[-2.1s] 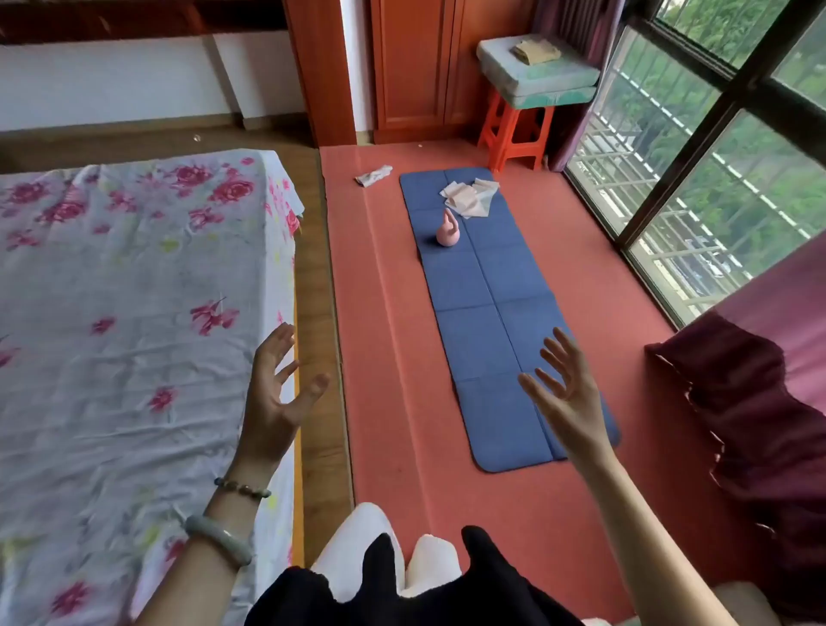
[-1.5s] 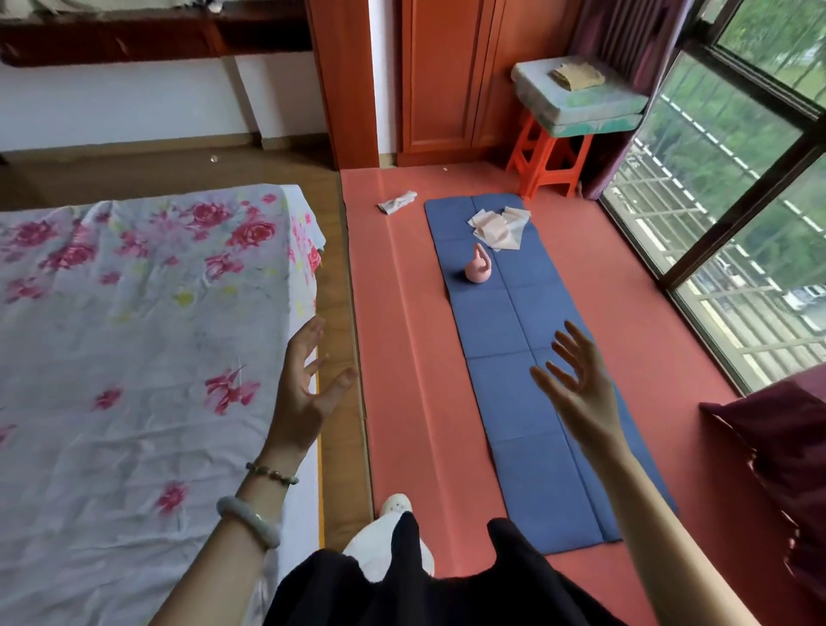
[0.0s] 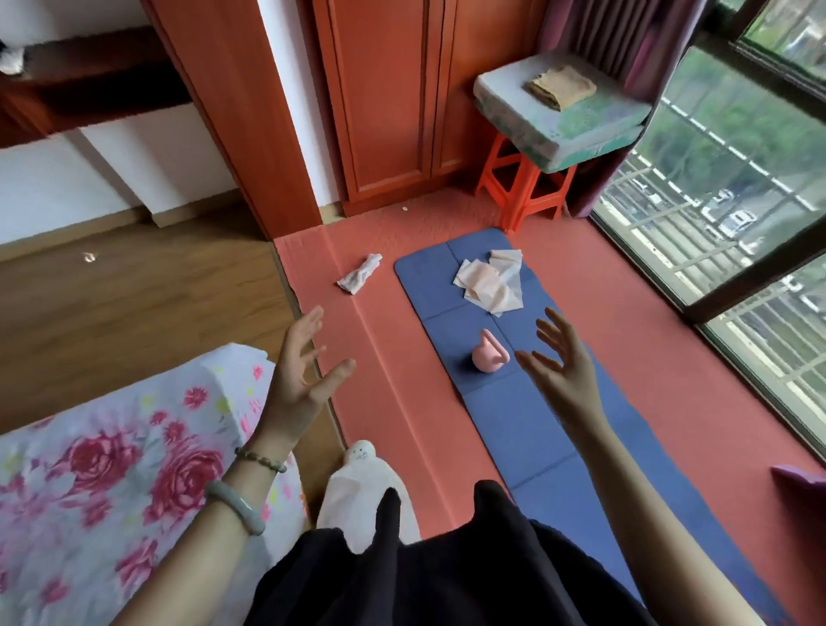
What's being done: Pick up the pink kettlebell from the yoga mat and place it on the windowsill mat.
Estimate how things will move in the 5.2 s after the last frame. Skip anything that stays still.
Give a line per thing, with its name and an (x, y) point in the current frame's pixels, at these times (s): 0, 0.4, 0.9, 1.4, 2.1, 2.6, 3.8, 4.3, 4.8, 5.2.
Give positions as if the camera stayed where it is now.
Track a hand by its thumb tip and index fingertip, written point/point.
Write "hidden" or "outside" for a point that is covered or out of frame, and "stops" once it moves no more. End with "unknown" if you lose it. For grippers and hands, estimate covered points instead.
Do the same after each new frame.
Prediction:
pink kettlebell: (489, 354) (489, 354) (489, 354) (489, 354) (489, 354) (489, 354) (513, 298) (561, 238) (610, 352) (699, 611)
left hand: (353, 358)/(326, 306) (343, 238)/(340, 199) (439, 185)/(446, 155) (509, 177)/(517, 155) (506, 252)/(524, 232) (484, 323)/(499, 312) (504, 269)/(508, 272) (559, 180)/(564, 183) (637, 293)/(656, 296) (763, 558)/(785, 537)
right hand: (517, 350)/(544, 307) (468, 271)/(501, 239) (531, 244)/(571, 225) (566, 245)/(605, 238) (543, 285)/(564, 281) (508, 345)/(521, 339) (527, 303)/(528, 297) (583, 236)/(589, 230) (637, 357)/(649, 354) outside

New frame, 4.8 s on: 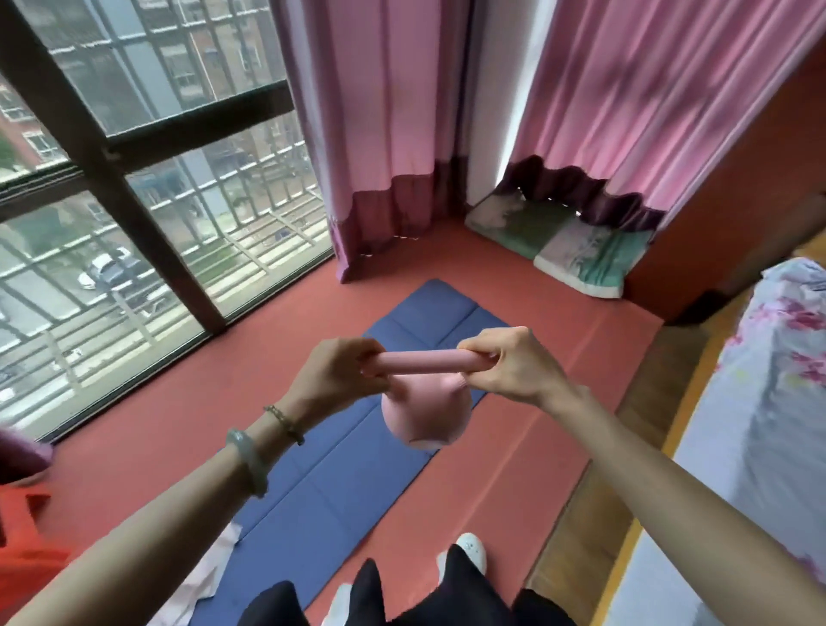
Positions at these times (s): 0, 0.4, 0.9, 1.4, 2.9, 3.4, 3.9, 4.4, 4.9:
pink kettlebell: (426, 398) (600, 325) (656, 248) (693, 179) (661, 122) (617, 181) (599, 215) stops
left hand: (387, 383)/(384, 367) (578, 307)/(551, 296) (637, 231)/(634, 221) (682, 160)/(672, 163) (643, 121)/(646, 119) (606, 176)/(607, 178) (589, 213)/(592, 214) (590, 211)/(590, 205) (635, 134)/(634, 126)
right hand: (472, 378)/(462, 369) (638, 316)/(636, 294) (688, 242)/(688, 226) (719, 180)/(716, 167) (677, 128)/(672, 123) (628, 188)/(624, 185) (610, 222)/(606, 220) (611, 218)/(612, 213) (654, 139)/(660, 132)

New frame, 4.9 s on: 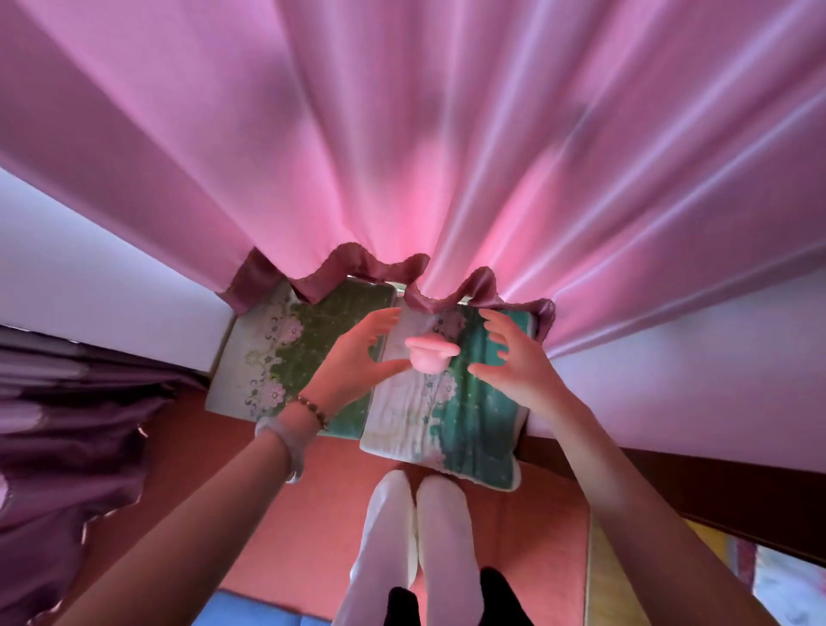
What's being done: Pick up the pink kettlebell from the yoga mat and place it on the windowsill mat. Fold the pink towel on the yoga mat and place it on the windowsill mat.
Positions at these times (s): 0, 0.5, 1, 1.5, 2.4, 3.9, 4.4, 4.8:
left hand: (410, 367)/(400, 315) (429, 434)/(408, 210) outside unknown
right hand: (470, 366)/(479, 312) (580, 410)/(656, 244) outside unknown

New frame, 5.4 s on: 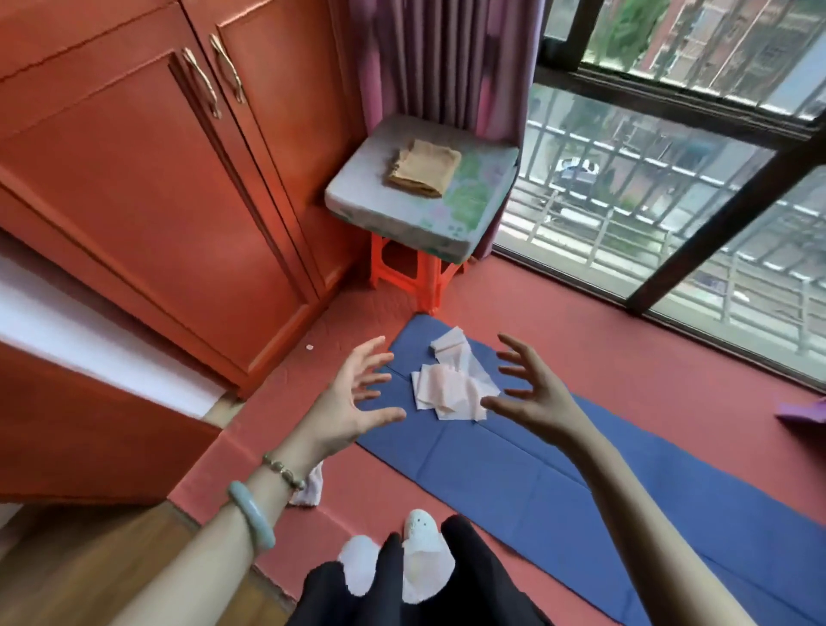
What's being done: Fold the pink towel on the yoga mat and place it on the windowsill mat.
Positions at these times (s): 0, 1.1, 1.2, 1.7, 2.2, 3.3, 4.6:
pale pink towel: (452, 381) (452, 381) (452, 381) (450, 381) (450, 383) (436, 387) (439, 389)
left hand: (406, 414)/(386, 340) (415, 373)/(415, 354) (416, 373)/(418, 354) (426, 380)/(430, 364) (434, 369)/(433, 367) (440, 369)/(433, 372) (441, 366)/(440, 367)
right hand: (482, 401)/(497, 337) (451, 378)/(449, 367) (450, 377)/(449, 368) (446, 388)/(446, 380) (444, 392)/(443, 388) (434, 381)/(437, 378) (456, 377)/(451, 372)

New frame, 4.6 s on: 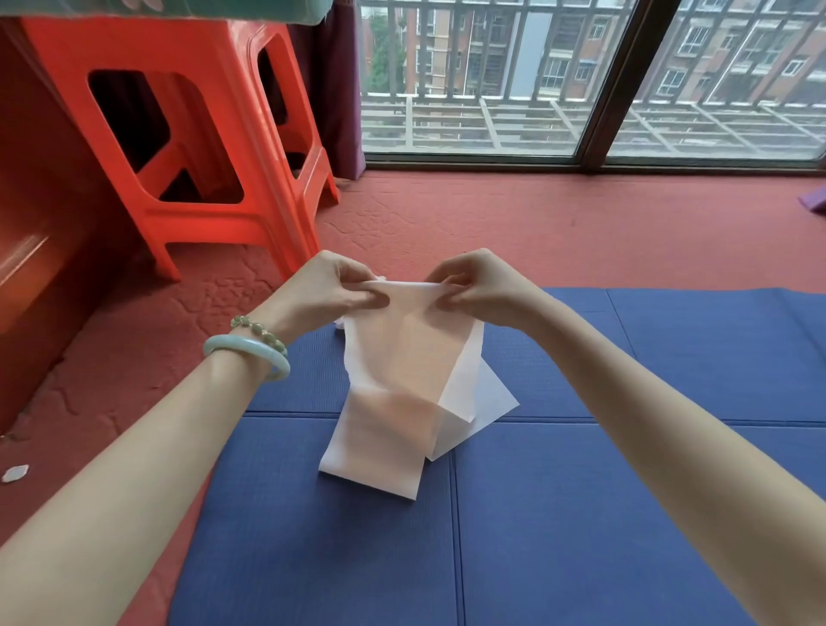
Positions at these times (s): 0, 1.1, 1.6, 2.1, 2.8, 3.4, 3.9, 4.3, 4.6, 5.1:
pale pink towel: (408, 377) (422, 369) (390, 395) (419, 343) (413, 432) (431, 378) (399, 311) (408, 354) (394, 382) (394, 339)
left hand: (387, 301)/(388, 301) (391, 422)/(386, 422) (355, 390)/(363, 395) (386, 385)/(357, 298) (409, 389)/(413, 387) (386, 362)/(367, 358) (393, 355)/(401, 353) (376, 337)/(380, 328) (362, 302)/(406, 325) (332, 344)/(372, 383)
right hand: (442, 307)/(423, 301) (481, 267)/(492, 256) (384, 432)/(383, 389) (431, 287)/(428, 285) (447, 345)/(459, 302) (435, 338)/(454, 331) (382, 248)/(389, 249) (463, 323)/(486, 317) (375, 325)/(378, 336) (395, 307)/(388, 299)

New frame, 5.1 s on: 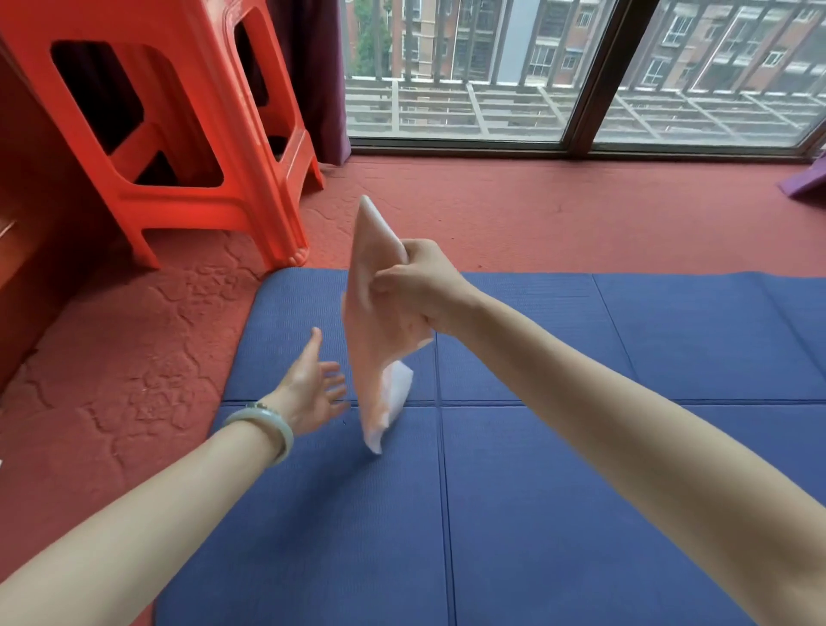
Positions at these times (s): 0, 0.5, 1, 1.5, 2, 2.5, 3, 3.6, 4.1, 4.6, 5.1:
pale pink towel: (379, 320) (360, 306) (371, 310) (397, 307) (390, 328) (395, 361) (466, 243) hidden hidden hidden hidden
left hand: (318, 329)/(359, 369) (313, 287)/(342, 284) (360, 306)/(386, 296) (351, 274)/(342, 286) (390, 326)/(386, 313) (387, 365)/(389, 350) (442, 229)/(443, 228) unknown
right hand: (381, 288)/(374, 281) (403, 284)/(394, 277) (395, 301)/(384, 313) (397, 303)/(400, 289) (396, 321)/(393, 317) (420, 365)/(409, 356) (521, 243)/(501, 229) unknown

